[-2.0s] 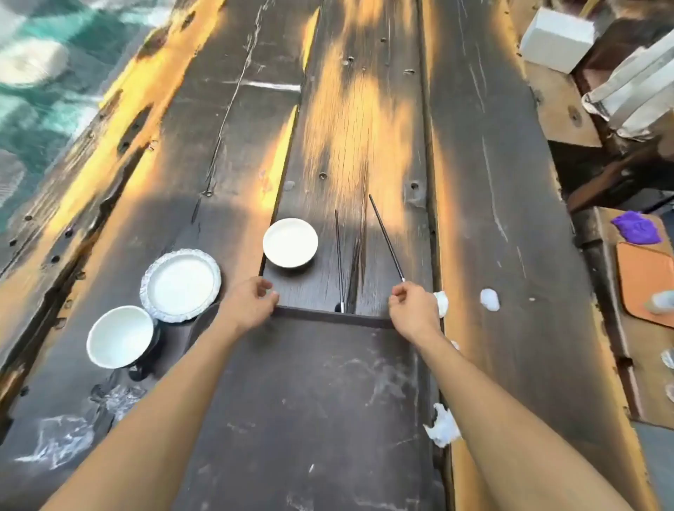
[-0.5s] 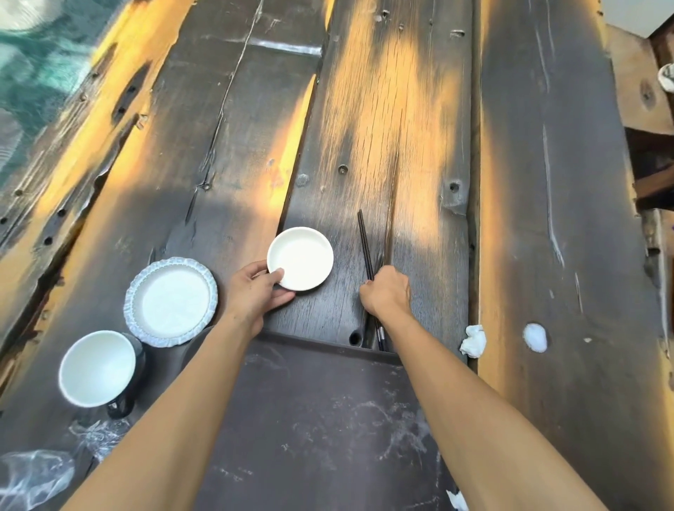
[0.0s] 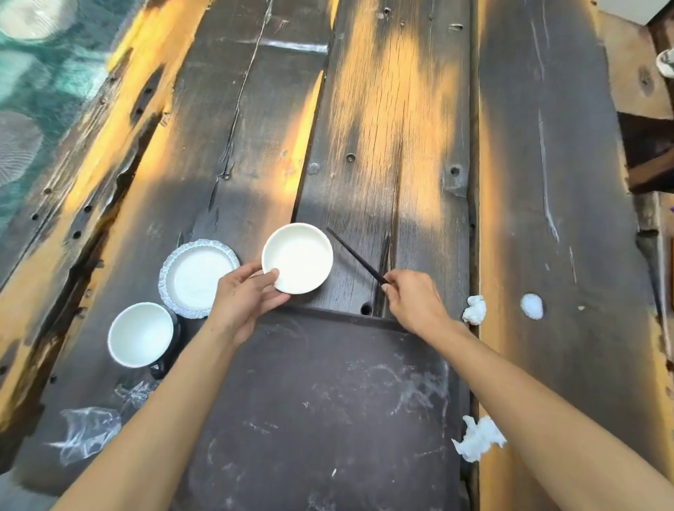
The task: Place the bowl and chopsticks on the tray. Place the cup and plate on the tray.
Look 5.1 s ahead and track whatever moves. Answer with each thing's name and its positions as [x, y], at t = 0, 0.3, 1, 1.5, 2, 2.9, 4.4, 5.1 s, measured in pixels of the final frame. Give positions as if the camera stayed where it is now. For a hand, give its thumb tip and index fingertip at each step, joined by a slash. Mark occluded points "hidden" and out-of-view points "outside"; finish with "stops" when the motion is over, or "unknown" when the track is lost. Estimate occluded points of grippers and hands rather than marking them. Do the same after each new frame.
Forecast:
white bowl: [297, 258] [288, 315] [301, 391] [317, 394] [402, 380] [424, 374] stops
pair of black chopsticks: [360, 259] [340, 322] [325, 333] [326, 326] [339, 333] stops
black cup with white interior: [143, 336] [143, 336] [143, 336] [143, 336] [143, 336] [143, 334] [161, 342] [240, 360]
small plate with blue patterned rim: [199, 278] [199, 278] [199, 278] [199, 278] [199, 278] [199, 278] [250, 313] [267, 371]
left hand: [278, 275]/[275, 265] [267, 327]/[270, 316] [279, 402]/[284, 386] [293, 404]/[297, 388] [374, 394]/[357, 368] [142, 358]/[142, 327] [124, 343]/[134, 333] [212, 350]/[214, 345]
right hand: [388, 284]/[388, 287] [359, 329]/[361, 323] [364, 341]/[364, 334] [354, 335]/[360, 324] [434, 377]/[424, 369] [298, 305]/[297, 302] [277, 329]/[282, 325] [288, 378]/[294, 382]

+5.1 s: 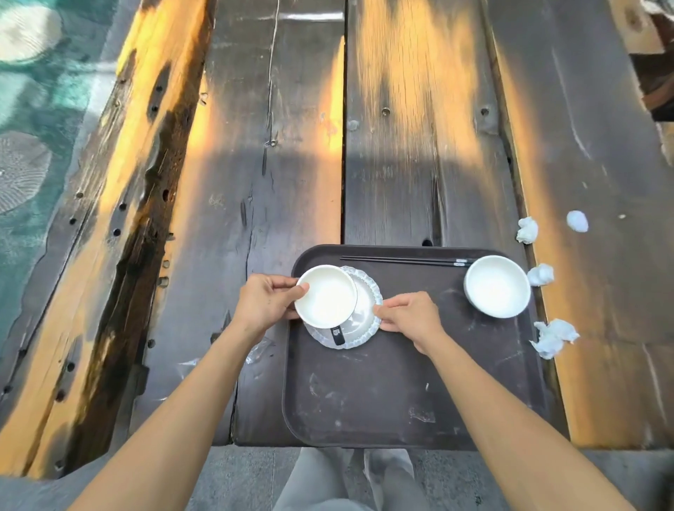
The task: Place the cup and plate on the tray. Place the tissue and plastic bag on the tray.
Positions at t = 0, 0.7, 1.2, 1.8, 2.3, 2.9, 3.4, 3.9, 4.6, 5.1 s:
black cup with white interior: [326, 298] [340, 305] stops
crumpled white tissue: [554, 337] [554, 337] [554, 337] [554, 337] [546, 337] [552, 309] [533, 277] [516, 230] [501, 349] [485, 349]
left hand: [305, 287]/[303, 286] [324, 290]/[320, 286] [314, 293]/[314, 285] [330, 300]/[315, 278] [468, 351]/[444, 318] [467, 324]/[450, 300] [465, 324]/[449, 299] [466, 324]/[448, 299] [462, 333]/[450, 303] [454, 367]/[440, 331]
right hand: [373, 308]/[379, 312] [369, 293]/[364, 288] [366, 293]/[362, 291] [379, 311]/[375, 301] [562, 335]/[551, 319] [579, 316]/[576, 304] [544, 287]/[543, 272] [525, 242]/[523, 224] [509, 361]/[507, 342] [497, 371]/[489, 342]

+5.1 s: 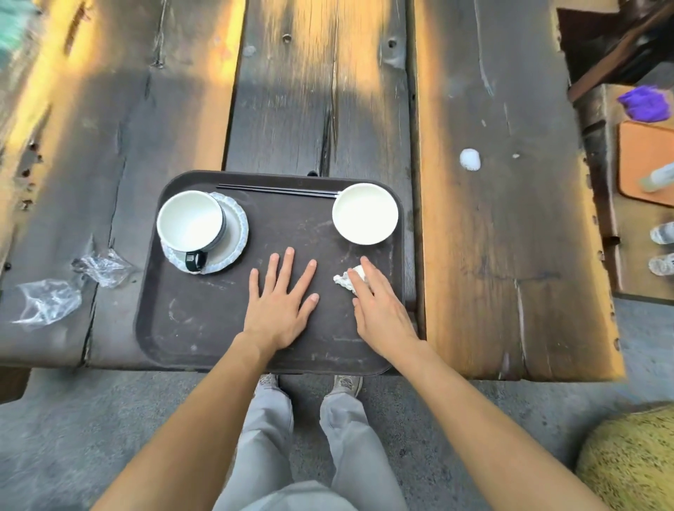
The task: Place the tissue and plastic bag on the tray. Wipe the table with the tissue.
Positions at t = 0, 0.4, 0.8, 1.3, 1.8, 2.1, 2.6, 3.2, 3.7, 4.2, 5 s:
crumpled white tissue: [351, 278] [358, 280] [358, 280] [358, 280] [358, 280] [358, 280] [358, 280] [358, 280] [352, 278] [372, 253] [535, 156]
clear plastic bag: [48, 301] [48, 301] [48, 301] [70, 300] [62, 302] [109, 305] [180, 304] [170, 314] [162, 309] [162, 309] hidden
small crumpled clear plastic bag: [105, 268] [105, 268] [105, 268] [116, 269] [118, 268] [132, 278] [191, 293] [185, 303] [191, 295] [191, 295] hidden
left hand: [314, 294]/[309, 260] [269, 299]/[270, 284] [61, 310]/[64, 299] [55, 308]/[48, 283] [38, 306]/[30, 308] [85, 310]/[74, 310] [159, 307]/[153, 306] [133, 301]/[141, 282] [244, 299]/[254, 276] [332, 235]/[334, 216] [435, 162]/[432, 136]
right hand: [360, 300]/[355, 271] [333, 308]/[328, 281] [174, 305]/[167, 282] [108, 281]/[102, 246] [96, 267]/[104, 268] [111, 277]/[121, 273] [169, 304]/[186, 290] [168, 304]/[197, 288] [348, 298]/[357, 274] [388, 250]/[382, 248] [555, 156]/[549, 147]

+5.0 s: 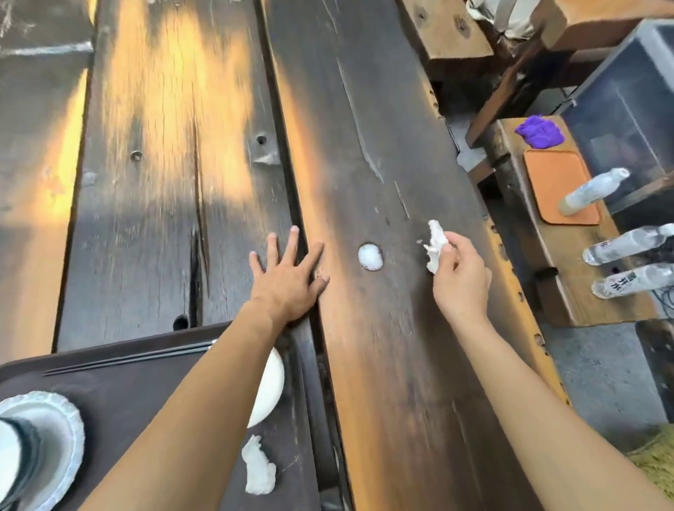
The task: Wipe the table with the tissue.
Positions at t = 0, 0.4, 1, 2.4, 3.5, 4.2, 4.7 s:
crumpled white tissue: [435, 245] [421, 241] [435, 227] [355, 288] [450, 218] [454, 210] [449, 223]
left hand: [327, 273]/[320, 239] [330, 253]/[325, 219] [325, 240]/[318, 207] stops
right hand: [454, 250]/[446, 236] [430, 269]/[429, 243] [446, 254]/[436, 233] [387, 311]/[361, 292] [475, 236]/[460, 220] [475, 218]/[458, 211] [452, 235]/[443, 220]

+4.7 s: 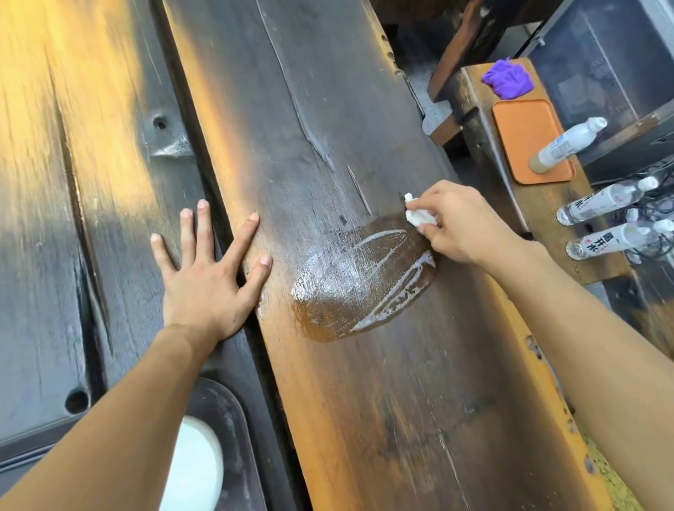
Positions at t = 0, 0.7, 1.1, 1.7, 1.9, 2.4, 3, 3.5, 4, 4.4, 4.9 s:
crumpled white tissue: [419, 214] [383, 236] [424, 194] [428, 223] [440, 241] [351, 297] [325, 314] [384, 240] [307, 433] outside outside
left hand: [265, 257]/[252, 214] [265, 258]/[252, 215] [264, 256]/[251, 213] [266, 256]/[252, 214] [266, 257]/[252, 215] [266, 258]/[252, 216] [266, 258]/[252, 216] [245, 274]/[240, 236] [131, 357]/[137, 321] outside outside
right hand: [424, 229]/[411, 209] [392, 241]/[384, 234] [435, 194]/[426, 188] [438, 224]/[425, 207] [448, 248]/[435, 239] [360, 301]/[341, 292] [344, 334]/[324, 328] [397, 260]/[382, 252] [306, 469]/[284, 459] outside outside

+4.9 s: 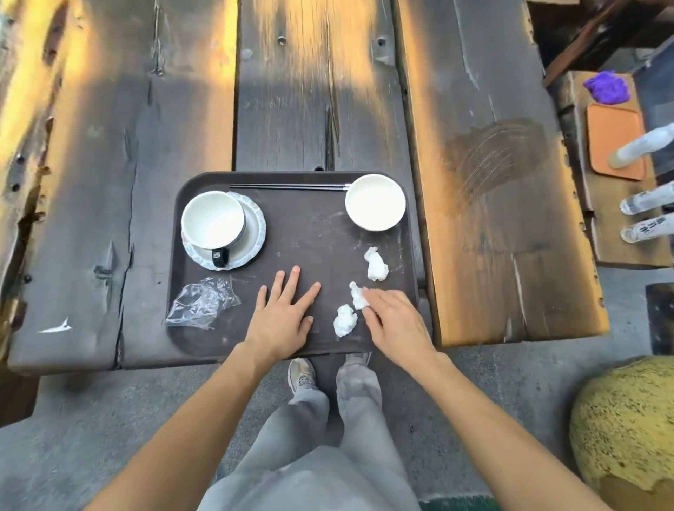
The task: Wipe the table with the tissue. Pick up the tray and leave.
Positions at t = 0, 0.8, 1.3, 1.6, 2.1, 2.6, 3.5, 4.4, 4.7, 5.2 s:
white bowl: [375, 202] [375, 202] [377, 202] [376, 201] [351, 209] [295, 252] outside outside outside hidden
pair of black chopsticks: [291, 186] [291, 186] [293, 187] [290, 188] [251, 213] [169, 294] outside outside outside outside
black cup with white interior: [214, 221] [214, 221] [214, 219] [212, 220] [168, 273] [86, 408] outside outside outside outside
small plate with blue patterned rim: [232, 235] [232, 235] [231, 235] [230, 236] [194, 282] [132, 403] outside outside outside outside
crumpled white tissue: [359, 297] [371, 299] [370, 300] [372, 300] [368, 316] [360, 364] outside outside outside outside
crumpled white tissue: [344, 320] [344, 320] [346, 321] [348, 321] [350, 350] [352, 421] outside outside outside outside
crumpled white tissue: [375, 264] [375, 264] [377, 264] [378, 264] [368, 276] [347, 323] outside outside outside outside
clear plastic bag: [194, 306] [194, 306] [197, 302] [196, 305] [172, 375] outside outside outside outside outside
small crumpled clear plastic bag: [220, 292] [220, 292] [225, 289] [225, 292] [202, 350] [166, 491] outside outside outside outside
dark brown tray: [292, 262] [305, 265] [297, 262] [297, 263] [282, 297] [257, 372] outside outside outside outside
left hand: [310, 313]/[316, 280] [167, 281]/[158, 271] [179, 259]/[176, 267] [180, 262]/[177, 273] [138, 331]/[140, 348] [65, 509]/outside outside outside outside outside
right hand: [369, 309]/[365, 292] [407, 251]/[414, 246] [399, 246]/[412, 242] [412, 243]/[412, 243] [400, 246]/[399, 249] [373, 271]/[373, 274] outside outside outside outside

